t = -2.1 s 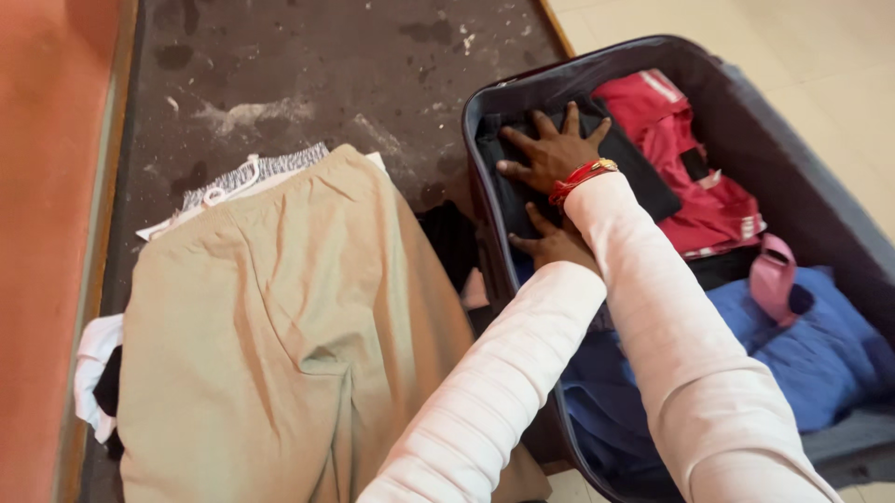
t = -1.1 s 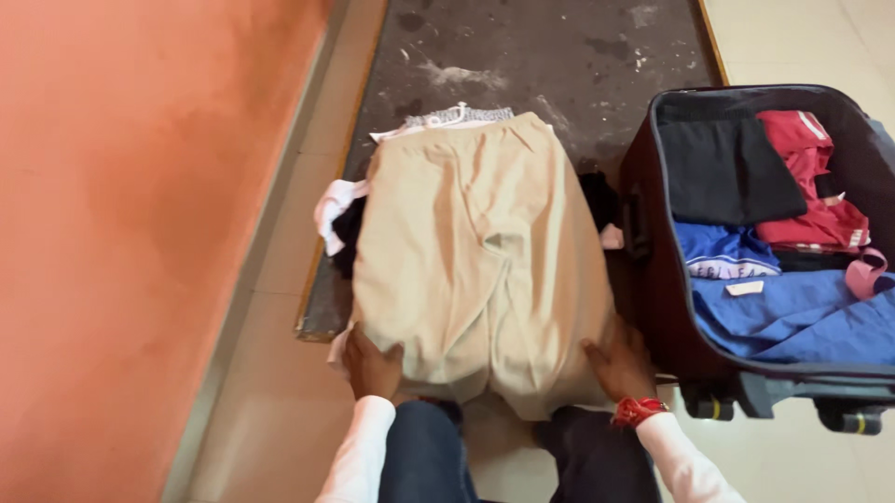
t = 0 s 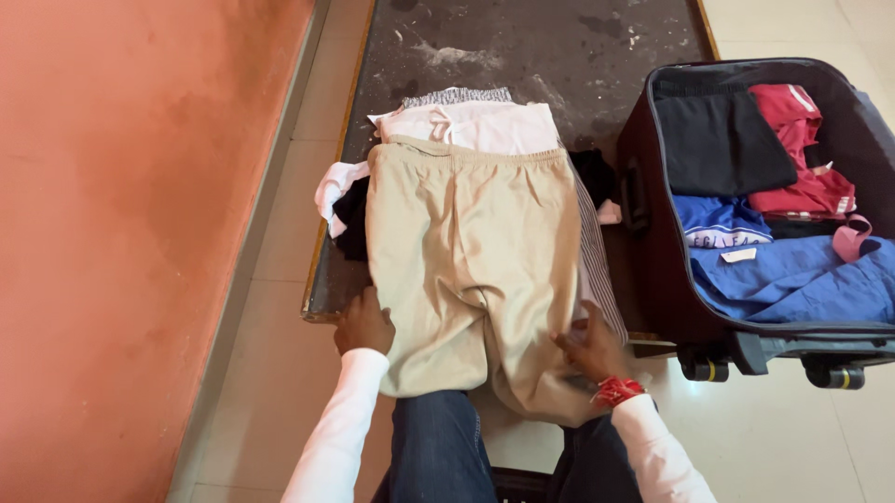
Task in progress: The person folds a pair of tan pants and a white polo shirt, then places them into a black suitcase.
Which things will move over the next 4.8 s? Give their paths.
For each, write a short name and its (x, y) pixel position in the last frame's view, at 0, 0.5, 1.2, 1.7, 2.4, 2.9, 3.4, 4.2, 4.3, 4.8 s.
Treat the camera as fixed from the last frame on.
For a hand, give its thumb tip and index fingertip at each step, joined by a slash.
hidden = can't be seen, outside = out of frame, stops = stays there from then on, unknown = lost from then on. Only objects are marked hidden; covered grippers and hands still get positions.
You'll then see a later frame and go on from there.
tan pants: (478, 272) (478, 316) (472, 309) (470, 306) (488, 355) (512, 407) (532, 343) (537, 325) (549, 332) (550, 344)
left hand: (388, 314)/(371, 296) (404, 355)/(401, 346) (368, 240)/(355, 240) (304, 230)/(306, 210) (260, 335)/(266, 310) (446, 238)/(460, 227) (542, 233)/(568, 213) (557, 448)/(501, 407) (546, 487)/(499, 433) (479, 410)/(458, 374)
right hand: (559, 336)/(586, 308) (589, 360)/(587, 360) (581, 210)/(593, 216) (697, 206)/(683, 200) (753, 308)/(739, 298) (603, 252)/(600, 244) (560, 243)/(556, 201) (604, 253)/(606, 230) (632, 241)/(641, 224) (665, 259)/(674, 241)

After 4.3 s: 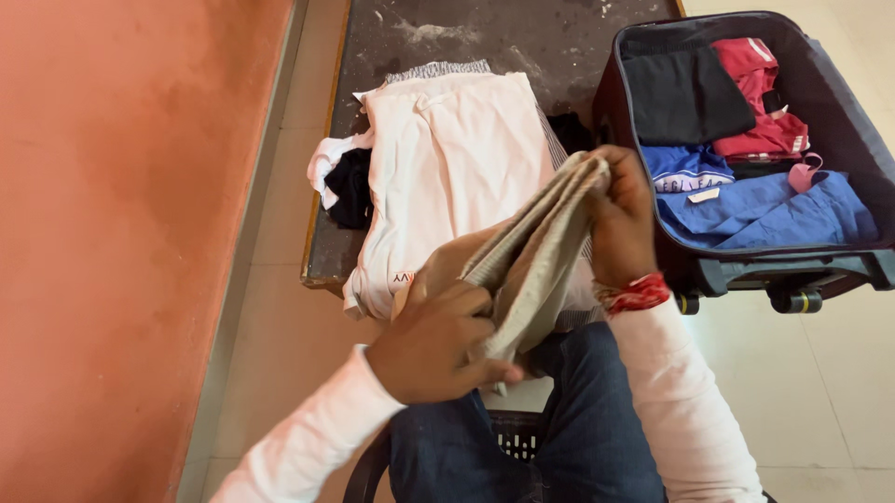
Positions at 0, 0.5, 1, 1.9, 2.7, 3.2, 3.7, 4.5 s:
tan pants: (520, 265) (523, 277) (557, 297) (540, 295) (536, 266) (490, 187) (301, 165) (469, 192)
left hand: (512, 371)/(477, 341) (459, 321)/(440, 293) (508, 315)/(514, 306) (523, 364)/(508, 353) (534, 261)/(483, 169) unknown
right hand: (582, 178)/(587, 162) (610, 191)/(617, 175) (605, 233)/(614, 210) (602, 249)/(611, 227) (565, 188)/(569, 145) (561, 231)/(536, 149) (499, 280)/(487, 264) (644, 293)/(630, 290)

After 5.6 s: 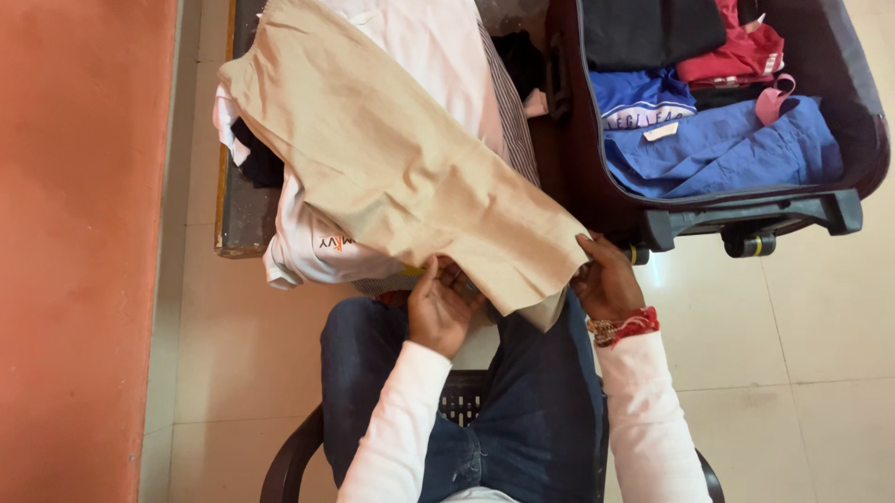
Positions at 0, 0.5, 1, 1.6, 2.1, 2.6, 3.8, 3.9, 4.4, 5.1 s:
tan pants: (399, 161) (404, 169) (405, 179) (411, 193) (395, 178) (369, 154) (381, 177) (393, 189) (346, 155) (350, 149)
left hand: (435, 268)/(454, 265) (448, 270)/(480, 260) (493, 320)/(496, 307) (529, 348)/(532, 339) (446, 281)/(459, 276) (431, 263)/(400, 257) (441, 322)/(413, 288) (455, 333)/(431, 298) (293, 201)/(299, 197) (358, 252)/(330, 235)
right hand: (583, 236)/(578, 234) (586, 226)/(580, 226) (592, 270)/(591, 251) (577, 275)/(579, 264) (568, 202)/(569, 175) (472, 195)/(484, 166) (516, 206)/(524, 198) (528, 212)/(535, 204) (428, 85)/(436, 63) (442, 148)/(454, 134)

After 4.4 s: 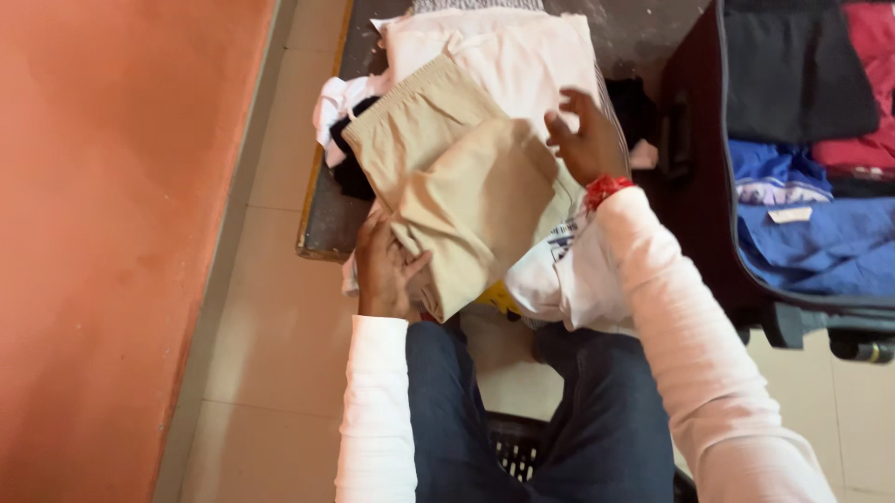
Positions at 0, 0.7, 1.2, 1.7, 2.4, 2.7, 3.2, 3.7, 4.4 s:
tan pants: (450, 184) (444, 173) (487, 252) (422, 187) (435, 223) (435, 234) (507, 280) (497, 209) (497, 230)
left hand: (389, 225)/(391, 219) (434, 283)/(408, 259) (440, 339)/(405, 285) (396, 241)/(356, 239) (394, 280)/(382, 272) (394, 281)/(375, 266) (389, 291)/(403, 267) (415, 187)/(409, 186) (456, 223)/(434, 208)
right hand: (550, 126)/(560, 103) (539, 188)/(553, 175) (590, 234)/(588, 211) (496, 176)/(514, 143) (513, 216)/(517, 223) (521, 239)/(519, 239) (627, 247)/(603, 233) (559, 189)/(568, 200) (573, 214)/(575, 210)

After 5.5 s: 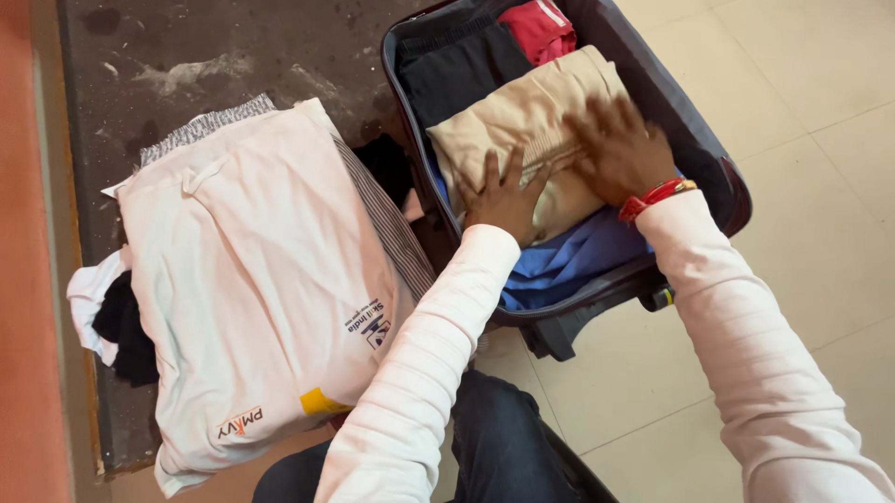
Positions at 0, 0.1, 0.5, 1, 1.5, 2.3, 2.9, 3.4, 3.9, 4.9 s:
tan pants: (531, 147) (532, 144) (523, 134) (524, 145) (527, 148) (560, 167) stops
white polo shirt with yellow collar: (259, 279) (259, 279) (259, 279) (259, 279) (259, 279) (270, 298) (286, 340) (303, 326) (298, 349) (263, 475)
left hand: (541, 227)/(549, 156) (526, 234)/(547, 167) (518, 208)/(518, 189) (572, 215)/(537, 150) (555, 272)/(523, 237) (250, 436)/(193, 437) (234, 457)/(226, 468) (350, 405)/(355, 397) (319, 421)/(330, 400) outside
right hand: (578, 159)/(577, 107) (563, 176)/(569, 119) (543, 191)/(549, 130) (577, 156)/(585, 132) (550, 172)/(535, 139) (439, 356)/(431, 344) (414, 419)/(411, 402) (401, 388)/(411, 378) (412, 418)/(411, 413) outside

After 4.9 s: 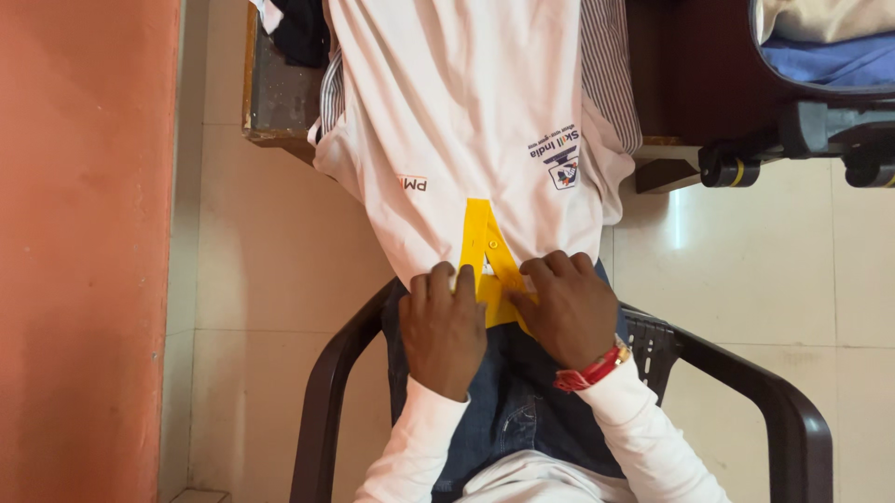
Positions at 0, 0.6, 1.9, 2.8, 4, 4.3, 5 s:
left hand: (481, 307)/(463, 273) (471, 272)/(471, 274) (477, 272)/(490, 273) (490, 294)/(489, 285) (489, 265)/(482, 262) (488, 260)/(470, 254) (467, 239)/(462, 235)
right hand: (517, 297)/(532, 278) (502, 282)/(512, 273) (502, 281)/(501, 276) (508, 283)/(506, 271) (500, 262)/(494, 245) (500, 263)/(491, 242) (490, 248)/(495, 239)

